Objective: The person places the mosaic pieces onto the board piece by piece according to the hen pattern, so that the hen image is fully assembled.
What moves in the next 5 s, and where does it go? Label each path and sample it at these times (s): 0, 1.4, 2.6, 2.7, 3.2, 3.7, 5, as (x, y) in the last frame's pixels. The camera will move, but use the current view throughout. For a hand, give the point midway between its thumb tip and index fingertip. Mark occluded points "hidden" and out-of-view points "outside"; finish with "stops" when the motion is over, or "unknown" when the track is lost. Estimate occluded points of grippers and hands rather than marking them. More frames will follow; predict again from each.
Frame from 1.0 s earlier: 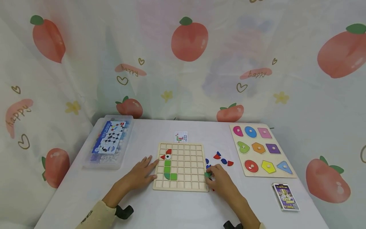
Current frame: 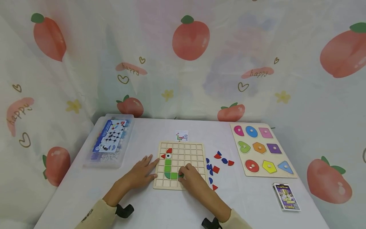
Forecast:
red quarter-circle piece: (217, 156) (218, 156) (214, 159) (214, 159) (213, 159) (213, 158) (205, 154)
right hand: (185, 177) (222, 158) (221, 162) (220, 161) (220, 160) (219, 159) (210, 155)

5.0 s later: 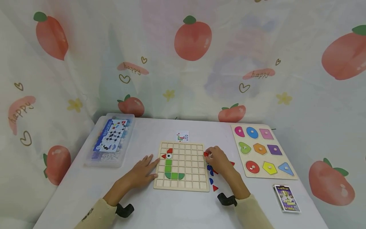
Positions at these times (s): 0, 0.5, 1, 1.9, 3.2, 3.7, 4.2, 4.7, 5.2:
red quarter-circle piece: (206, 155) (183, 164) (177, 167) stops
red square piece: (216, 171) (216, 171) (216, 171) (216, 171) (217, 166) (195, 166) (181, 169) stops
right hand: (211, 155) (188, 164) (182, 169) (180, 168) (223, 167) (201, 166) (189, 169) (204, 163) (235, 164)

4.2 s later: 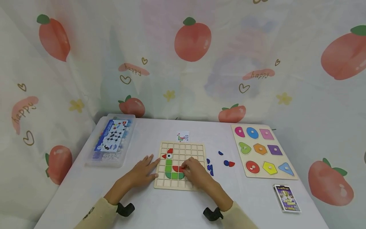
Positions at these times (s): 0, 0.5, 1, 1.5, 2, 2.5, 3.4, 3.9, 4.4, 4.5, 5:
red quarter-circle piece: (232, 164) (232, 164) (232, 163) (229, 167) (199, 169) (188, 169) stops
red triangle piece: (215, 188) (215, 188) (215, 188) (215, 188) (215, 188) (215, 188) (215, 188) (215, 188) (215, 186) (215, 184) (184, 181)
right hand: (189, 169) (204, 162) (235, 164) (232, 168) (203, 169) (193, 171) (214, 174) (220, 188) (219, 187) (217, 185) (189, 181)

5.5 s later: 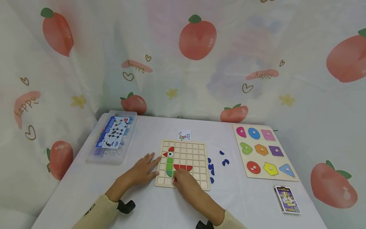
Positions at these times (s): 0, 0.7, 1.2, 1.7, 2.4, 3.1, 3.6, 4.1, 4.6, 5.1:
blue semicircle piece: (209, 160) (209, 160) (210, 160) (210, 159) (208, 156) (191, 161) stops
right hand: (180, 182) (180, 181) (207, 159) (215, 159) (212, 157) (195, 163) (195, 162) (210, 153) (226, 152) (224, 154)

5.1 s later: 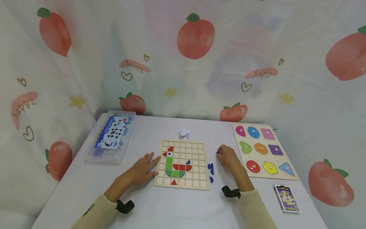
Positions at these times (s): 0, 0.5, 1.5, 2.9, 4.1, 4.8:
blue semicircle piece: (218, 153) (219, 152) (218, 152) (218, 151) (214, 151) (196, 156)
right hand: (223, 153) (223, 153) (224, 152) (222, 152) (218, 152) (201, 157)

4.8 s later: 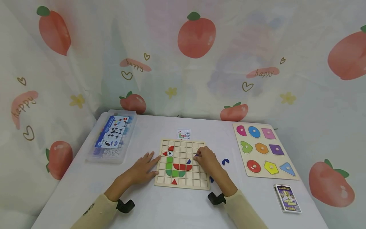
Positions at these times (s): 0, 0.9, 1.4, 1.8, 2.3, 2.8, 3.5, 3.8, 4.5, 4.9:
blue semicircle piece: (227, 160) (228, 161) (228, 161) (230, 162) (220, 160) (198, 161) (195, 163) stops
right hand: (201, 156) (221, 155) (233, 162) (235, 163) (225, 161) (202, 162) (203, 161) (215, 159) (228, 162) (228, 159)

